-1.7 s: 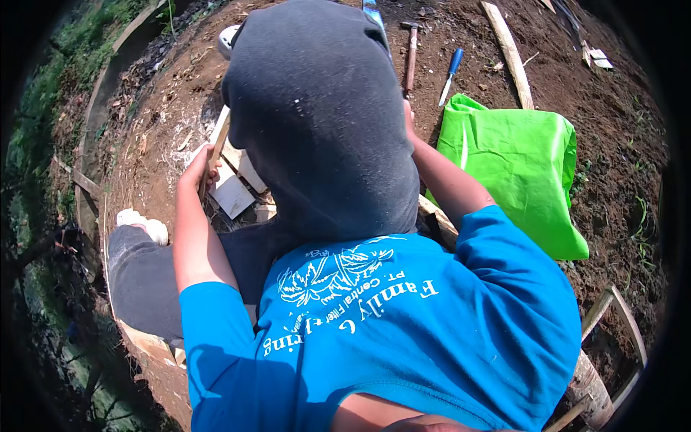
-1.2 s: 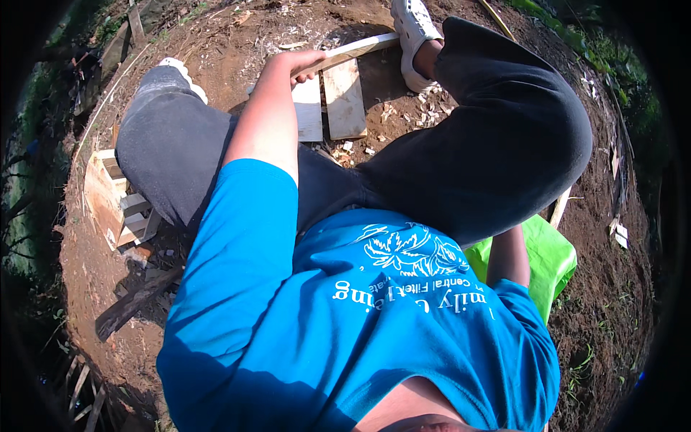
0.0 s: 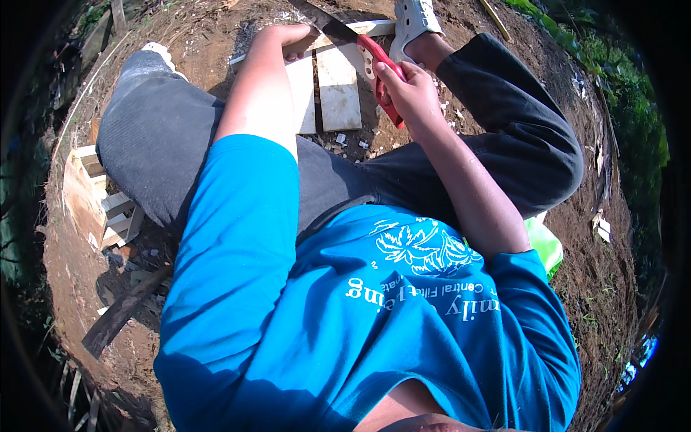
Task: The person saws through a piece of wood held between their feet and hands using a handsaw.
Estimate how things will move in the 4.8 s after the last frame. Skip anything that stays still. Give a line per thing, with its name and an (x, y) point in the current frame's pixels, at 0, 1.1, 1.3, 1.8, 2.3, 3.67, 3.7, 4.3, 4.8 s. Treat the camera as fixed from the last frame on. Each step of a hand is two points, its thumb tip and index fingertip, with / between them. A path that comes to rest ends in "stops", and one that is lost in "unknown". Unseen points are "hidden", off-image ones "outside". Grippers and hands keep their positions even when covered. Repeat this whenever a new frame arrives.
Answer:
long narrow wooden strip: (313, 39) (311, 38) (309, 38) (293, 43) (283, 79) (299, 77) (298, 77) (287, 55) (294, 21)
red-handled handsaw: (348, 35) (335, 47) (334, 48) (380, 33) (572, 50) hidden hidden hidden hidden
left hand: (310, 40)/(304, 51) (305, 48)/(290, 53) (300, 51)/(287, 48) (299, 41)/(274, 32) (248, 67)/(235, 74) (291, 92)/(286, 45) (292, 90)/(286, 44) (302, 70)/(263, 70) (314, 90)/(265, 75)
right hand: (377, 64)/(382, 81) (358, 84)/(368, 95) (355, 86)/(365, 97) (404, 48)/(395, 68) (595, 61)/(584, 63) (475, 107)/(474, 110) (475, 109)/(474, 112) (379, 85)/(374, 84) (351, 80)/(348, 82)

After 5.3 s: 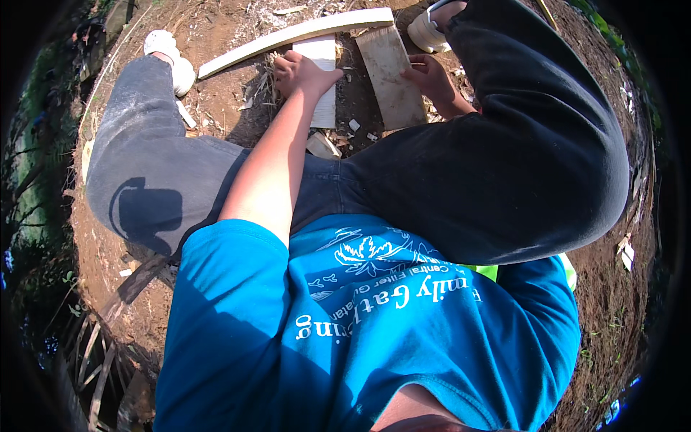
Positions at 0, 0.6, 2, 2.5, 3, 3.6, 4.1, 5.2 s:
short white wooden board: (318, 82) (348, 77) (327, 63) (327, 56) (331, 54) (329, 45) (323, 45) (324, 51)
short stained tan wooden board: (391, 78) (392, 74) (367, 56) (370, 51) (371, 43) (372, 37) (367, 39) (365, 45)
left hand: (341, 74)/(289, 60) (363, 69)/(312, 54) (321, 40)/(293, 23) (342, 54)/(297, 22) (316, 40)/(301, 44) (311, 27)/(315, 33) (307, 28)/(301, 32) (317, 45)/(295, 44)
right hand: (401, 70)/(406, 62) (404, 71)/(407, 66) (375, 71)/(388, 38) (378, 69)/(390, 41) (384, 56)/(393, 39) (388, 49)/(380, 42) (384, 47)/(377, 37) (374, 56)/(384, 32)

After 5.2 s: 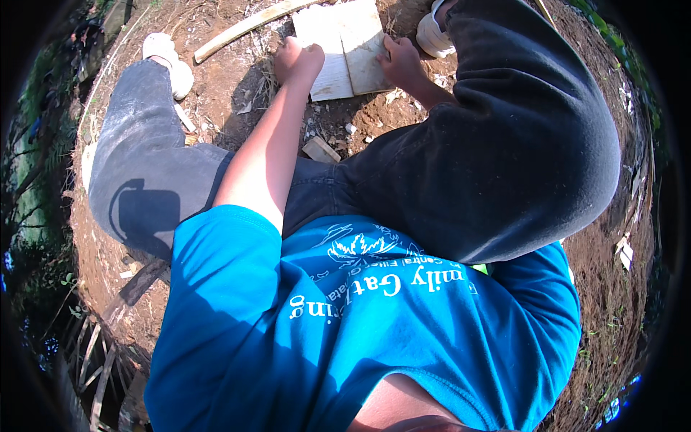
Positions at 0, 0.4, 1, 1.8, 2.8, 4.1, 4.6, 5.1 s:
left hand: (317, 47)/(296, 45) (341, 99)/(323, 31) (338, 99)/(316, 40) (359, 102)/(321, 42) (363, 99)/(323, 42) (332, 49)/(313, 29) (304, 25)/(298, 19) (272, 17)/(275, 8)
right hand: (374, 58)/(384, 34) (361, 78)/(388, 34) (361, 77)/(388, 34) (363, 76)/(390, 34) (370, 75)/(394, 35) stops

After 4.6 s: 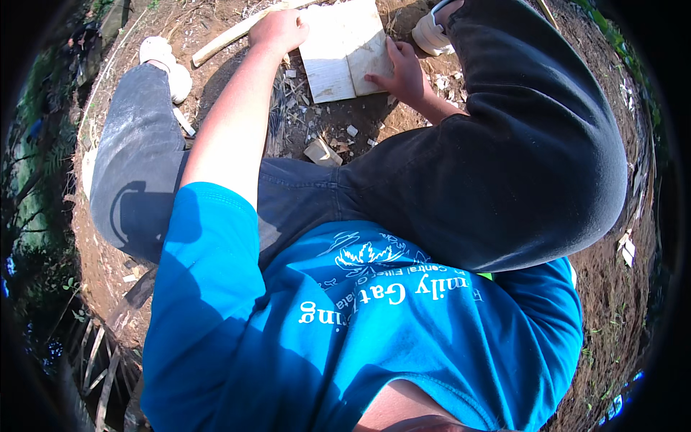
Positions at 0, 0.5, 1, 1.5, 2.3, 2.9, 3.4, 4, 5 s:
left hand: (302, 27)/(295, 21) (270, 19)/(272, 11) (267, 27)/(269, 7) (268, 29)/(268, 10) (264, 31)/(268, 10) (290, 20)/(279, 12) (287, 18)/(282, 10) (290, 18)/(283, 8) (279, 17)/(273, 13)
right hand: (367, 76)/(389, 38) (371, 79)/(394, 41) (371, 78)/(392, 40) (370, 79)/(392, 40) (370, 78)/(392, 40) (371, 79)/(393, 41) (380, 80)/(397, 44) (488, 141)/(496, 135) (495, 169)/(501, 163)

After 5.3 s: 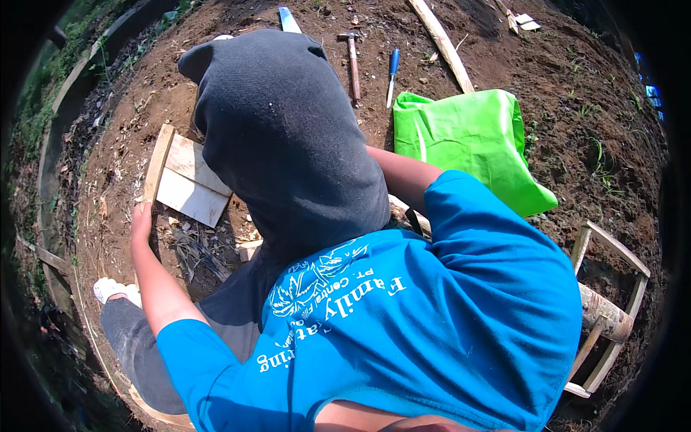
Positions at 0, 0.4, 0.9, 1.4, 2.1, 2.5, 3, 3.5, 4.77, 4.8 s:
red-handled handsaw: (290, 24) (290, 24) outside (133, 178) (160, 206) (161, 205) (171, 202) (175, 194) (166, 200) (165, 201)
left hand: (148, 201)/(146, 203) (151, 197)/(147, 199) (160, 193)/(157, 193) (159, 189)/(157, 192) (156, 195)/(153, 199) (154, 200)/(151, 201) (154, 200)/(148, 202) (149, 207)/(150, 202) (140, 211)/(145, 209) (139, 212)/(145, 209)
right hand: (322, 116)/(326, 108) (314, 113)/(309, 103) outside (165, 200)/(175, 200) (198, 223)/(209, 217) (200, 224)/(211, 219) (209, 225)/(218, 221) (212, 214)/(221, 206) (200, 219)/(216, 221) (201, 219)/(217, 221)

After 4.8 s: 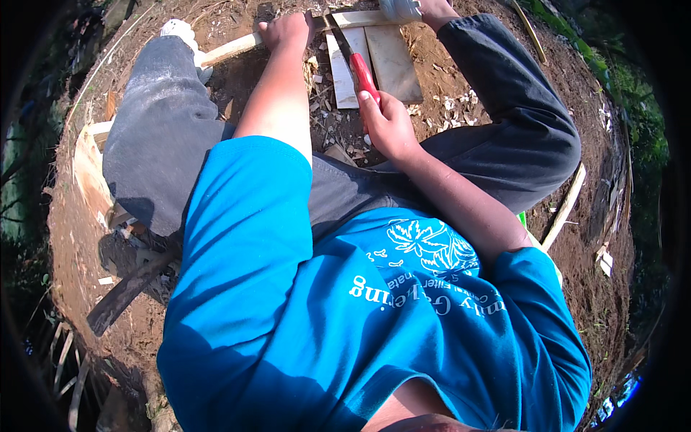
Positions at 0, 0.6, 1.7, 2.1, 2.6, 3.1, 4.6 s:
red-handled handsaw: (344, 46) (343, 50) (354, 25) (349, 25) (352, 43) (381, 75) (394, 90)
left hand: (294, 23)/(297, 27) (295, 15)/(296, 22) (309, 15)/(302, 20) (313, 14)/(304, 19) (306, 11)/(298, 17) stops
right hand: (360, 95)/(361, 112) (360, 97)/(362, 117) (359, 51)/(362, 71) (354, 47)/(357, 68) (373, 81)/(376, 105) (411, 120)/(403, 139) (438, 134)/(435, 165)

